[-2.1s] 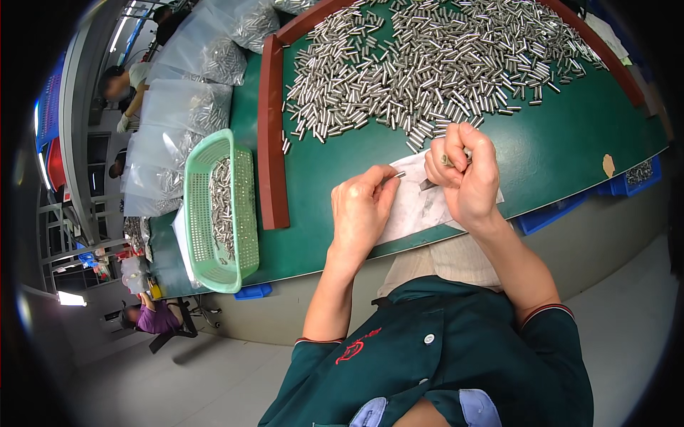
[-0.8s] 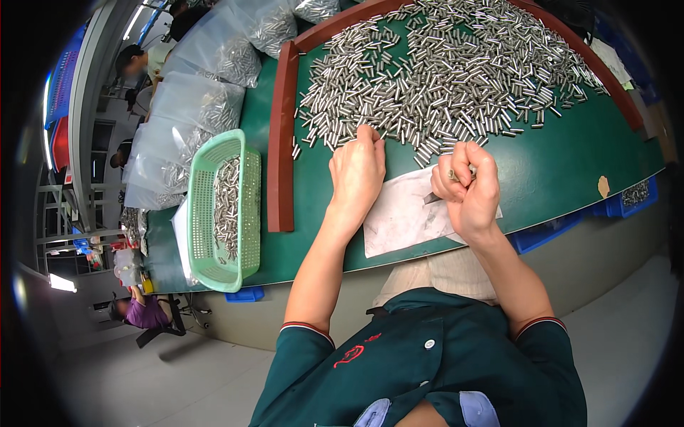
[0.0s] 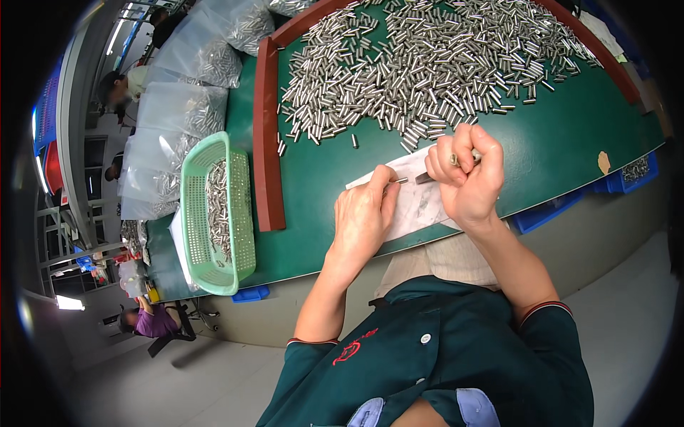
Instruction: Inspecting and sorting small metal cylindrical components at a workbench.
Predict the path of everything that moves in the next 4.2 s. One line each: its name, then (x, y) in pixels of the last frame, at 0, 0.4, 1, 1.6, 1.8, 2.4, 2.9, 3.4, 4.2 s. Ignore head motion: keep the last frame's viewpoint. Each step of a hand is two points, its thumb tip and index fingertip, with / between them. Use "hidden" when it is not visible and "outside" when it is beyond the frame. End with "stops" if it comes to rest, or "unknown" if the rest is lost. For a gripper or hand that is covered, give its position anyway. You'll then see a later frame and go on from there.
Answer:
small metal cylinder: (401, 180) (403, 180) (371, 169) hidden hidden hidden hidden hidden hidden
small metal cylinder: (354, 141) (354, 141) (354, 141) (354, 141) (332, 140) (364, 169) (392, 182) (406, 190) (405, 192)
left hand: (391, 187)/(387, 183) (391, 186)/(386, 184) (361, 173)/(367, 161) (320, 140)/(324, 150) (330, 148)/(322, 147) (353, 171)/(357, 173) (382, 187)/(381, 187) (397, 197)/(393, 197) (397, 199)/(392, 197)
right hand: (470, 128)/(467, 167) (461, 128)/(460, 168) (461, 127)/(459, 167) (462, 124)/(460, 163) (458, 124)/(458, 165) (459, 123)/(460, 164) (466, 126)/(463, 167) (455, 126)/(456, 166) unknown

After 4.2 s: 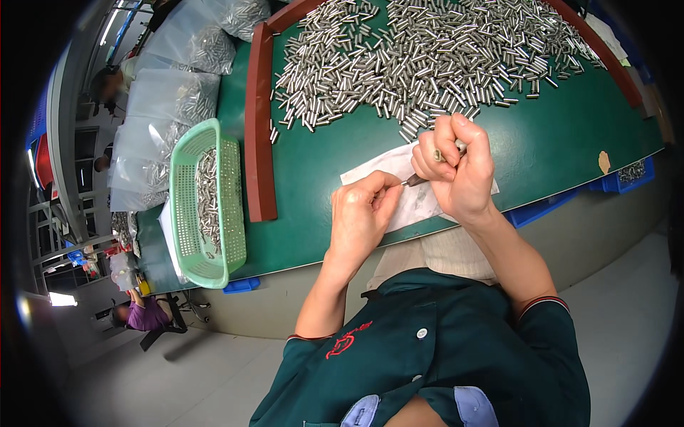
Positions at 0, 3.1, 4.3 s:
small metal cylinder: (403, 184) (357, 140) (408, 183)
left hand: (394, 190)/(390, 189) (354, 143)/(357, 129) (399, 191)/(396, 185)

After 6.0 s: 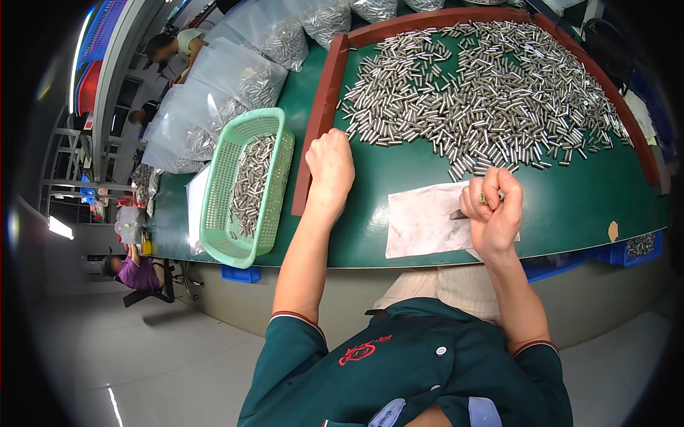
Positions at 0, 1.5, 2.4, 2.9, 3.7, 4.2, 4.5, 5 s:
pair of small metal cylinders: hidden (440, 211) (441, 212) (441, 209) (433, 188) (425, 186) hidden hidden
left hand: (334, 145)/(331, 148) (429, 217)/(427, 209) (429, 219)/(426, 214) (431, 213)/(428, 209) (425, 184)/(441, 187) (414, 177)/(434, 186) (414, 151)/(417, 174) (423, 160)/(416, 161)

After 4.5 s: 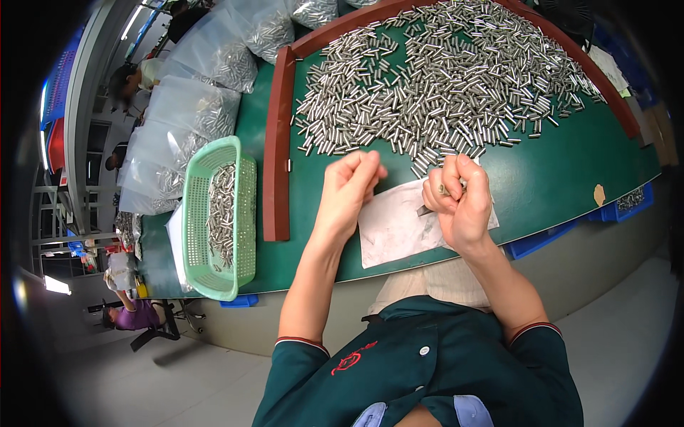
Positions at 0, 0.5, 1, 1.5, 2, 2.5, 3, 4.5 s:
small metal cylinder: hidden hidden (407, 210) (409, 209) (374, 190) hidden hidden hidden
small metal cylinder: hidden (397, 150) (397, 150) (397, 150) (397, 150) (397, 150) (403, 179) (411, 215)
left hand: (371, 155)/(378, 177) (384, 161)/(377, 163) (398, 215)/(394, 214) (397, 214)/(393, 211) (364, 188)/(377, 182) (385, 159)/(385, 151) (392, 185)/(390, 182) (400, 220)/(397, 218)

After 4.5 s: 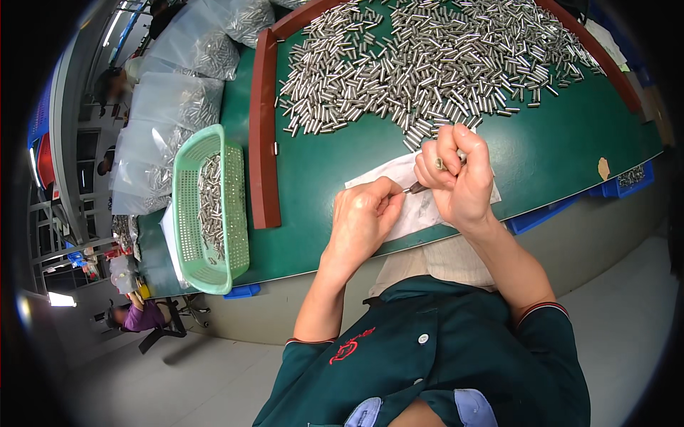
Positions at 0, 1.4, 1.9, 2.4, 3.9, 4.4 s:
metal hand tool with dark blade: (418, 187) (431, 178) (434, 178) (437, 177) (422, 194) (426, 195)
small metal cylinder: (406, 191) (360, 168) hidden hidden hidden hidden
small metal cylinder: hidden hidden hidden (406, 179) (411, 199) (385, 186)
left hand: (395, 197)/(392, 195) (351, 171)/(359, 168) (386, 115)/(371, 123) (394, 184)/(387, 186) (402, 203)/(396, 206) (380, 190)/(381, 192)
right hand: (454, 126)/(455, 169) (487, 125)/(480, 167) (481, 128)/(477, 168) (484, 127)/(479, 168) (435, 145)/(443, 189) (456, 139)/(458, 181)

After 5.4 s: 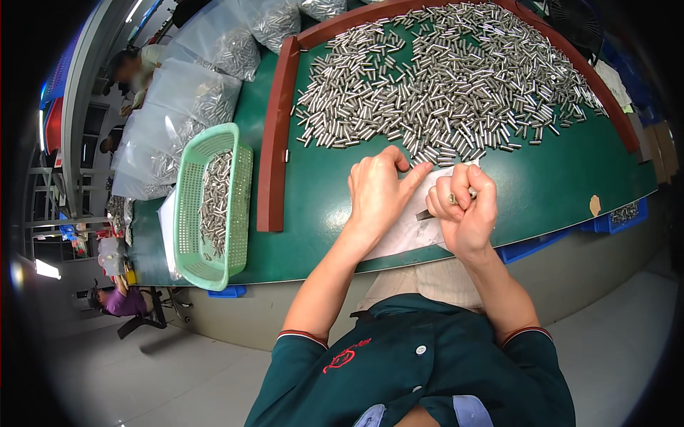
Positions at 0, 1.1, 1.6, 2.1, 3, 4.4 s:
pair of small metal cylinders: hidden hidden (387, 172) (371, 163) (374, 173) hidden
left hand: (422, 168)/(398, 175) (389, 156)/(386, 153) (384, 178)/(384, 168) (371, 170)/(377, 170) (363, 164)/(380, 167) (282, 159)/(285, 154)

